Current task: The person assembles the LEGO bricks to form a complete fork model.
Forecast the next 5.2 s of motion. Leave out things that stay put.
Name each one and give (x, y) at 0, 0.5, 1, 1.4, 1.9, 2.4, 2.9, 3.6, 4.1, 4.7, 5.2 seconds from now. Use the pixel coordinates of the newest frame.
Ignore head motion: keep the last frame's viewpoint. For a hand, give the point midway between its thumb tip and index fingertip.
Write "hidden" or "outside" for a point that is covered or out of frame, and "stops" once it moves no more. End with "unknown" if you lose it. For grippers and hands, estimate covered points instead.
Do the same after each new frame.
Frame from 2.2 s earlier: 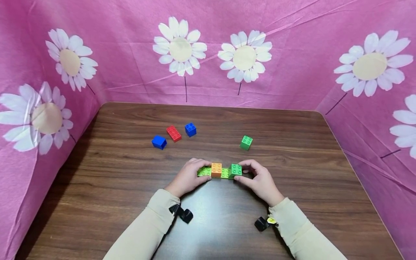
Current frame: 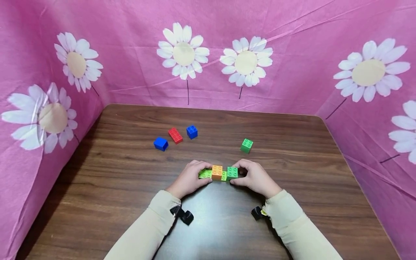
lime green LEGO plate with orange brick: (216, 174) (217, 175) (220, 176) (225, 179) stops
green square LEGO brick: (232, 173) (232, 173) (236, 176) (241, 179) stops
green square LEGO brick: (247, 145) (247, 145) (247, 145) (247, 145) (247, 145) (247, 145) (247, 145) (247, 145) (248, 146) (240, 143) (222, 143)
left hand: (216, 175) (216, 176) (219, 179) (219, 177) (219, 166) (223, 153) (228, 141) (245, 136) (251, 141) (245, 143) (227, 143)
right hand: (235, 179) (233, 180) (237, 182) (241, 185) stops

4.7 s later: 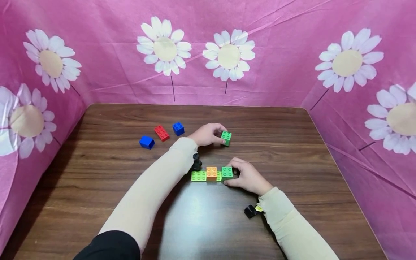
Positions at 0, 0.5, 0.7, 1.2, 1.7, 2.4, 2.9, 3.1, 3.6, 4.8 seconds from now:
green square LEGO brick: (226, 138) (208, 138) (206, 142) (198, 159) (195, 170) (196, 172) (196, 173) (197, 172) (196, 170) (196, 167)
left hand: (231, 137) (212, 138) (210, 142) (203, 160) (199, 172) (199, 176) (200, 179) (200, 178) (200, 175) (174, 139)

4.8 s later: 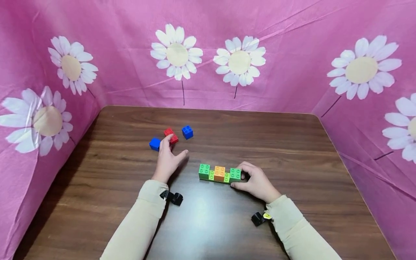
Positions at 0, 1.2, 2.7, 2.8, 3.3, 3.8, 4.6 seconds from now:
lime green LEGO plate with orange brick: (219, 176) (219, 175) (221, 173) (222, 172) (223, 163) (222, 159) (219, 167)
green square LEGO brick: (235, 175) (235, 175) (237, 174) (237, 173) (239, 164) (239, 160) (235, 165)
green square LEGO brick: (204, 171) (204, 171) (206, 168) (206, 167) (208, 155) (206, 152) (203, 163)
red flat LEGO plate: (171, 135) (173, 131) (178, 136) (182, 140) (197, 158) (214, 175) (214, 178)
left hand: (183, 143) (176, 131) (177, 140) (181, 143) (198, 159) (212, 174) (206, 170)
right hand: (237, 182) (237, 184) (237, 182) (237, 181) (239, 172) (239, 167) (235, 173)

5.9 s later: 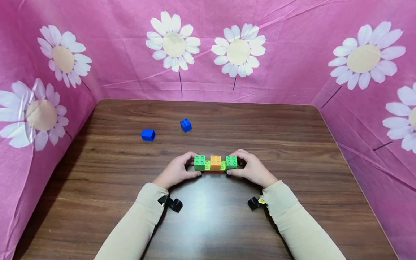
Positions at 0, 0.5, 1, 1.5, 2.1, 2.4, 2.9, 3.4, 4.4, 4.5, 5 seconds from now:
lime green LEGO plate with orange brick: (215, 164) (214, 163) (214, 164) (214, 164) (214, 163) (215, 162) (214, 162) (215, 163) (218, 157) (218, 155) (218, 150)
green square LEGO brick: (231, 162) (230, 161) (230, 162) (231, 163) (231, 163) (231, 162) (231, 162) (231, 162) (235, 157) (235, 155) (236, 150)
green square LEGO brick: (200, 162) (199, 161) (198, 161) (199, 162) (199, 159) (200, 159) (200, 159) (199, 159) (203, 152) (202, 150) (202, 145)
red flat LEGO plate: (214, 171) (214, 171) (214, 172) hidden hidden hidden hidden hidden (214, 165) (214, 164) (214, 158)
blue square LEGO brick: (186, 125) (186, 125) (186, 125) (186, 125) (186, 125) (186, 125) (186, 125) (187, 124) (188, 132) (189, 134) (196, 140)
left hand: (205, 168) (209, 165) (210, 167) (211, 168) (205, 162) (198, 153) (188, 140) (185, 126) (189, 130) (189, 133) (198, 142)
right hand: (231, 167) (227, 167) (225, 169) (225, 170) (226, 168) (226, 168) (226, 168) (225, 168) (229, 163) (229, 162) (229, 156)

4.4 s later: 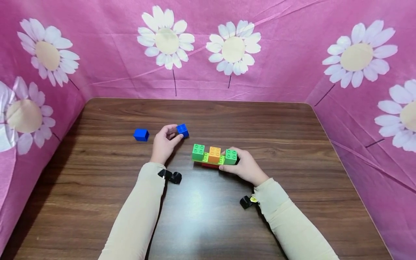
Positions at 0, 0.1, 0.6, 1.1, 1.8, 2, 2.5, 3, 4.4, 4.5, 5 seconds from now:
lime green LEGO plate with orange brick: (214, 157) (214, 155) (214, 150) (212, 145) (209, 153) stops
green square LEGO brick: (231, 157) (231, 155) (232, 149) (230, 145) (226, 151) stops
green square LEGO brick: (198, 152) (198, 150) (198, 145) (194, 140) (191, 152) stops
red flat LEGO plate: (210, 165) (210, 164) (210, 158) (207, 154) (207, 162) (205, 164) (208, 163) hidden (208, 164) (209, 164) hidden
blue square LEGO brick: (183, 131) (184, 134) (191, 140) (200, 155) (208, 166) stops
left hand: (183, 130) (184, 133) (193, 142) (199, 151) (209, 163) (209, 163) (207, 159) stops
right hand: (225, 163) (225, 161) (225, 155) (222, 151) (220, 157) stops

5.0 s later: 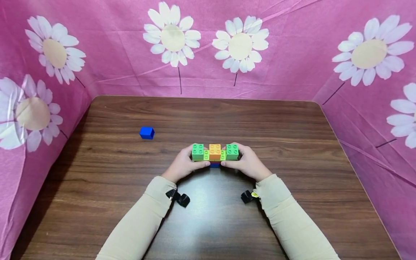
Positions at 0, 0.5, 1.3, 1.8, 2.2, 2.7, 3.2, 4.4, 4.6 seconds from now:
blue LEGO brick: (147, 133) (147, 133) (147, 133) (147, 133) (147, 133) (147, 133) (147, 133) (160, 132) (168, 134)
left hand: (212, 158) (211, 157) (214, 159) (212, 158) (191, 145) (162, 131) (138, 128) (160, 130) (170, 132)

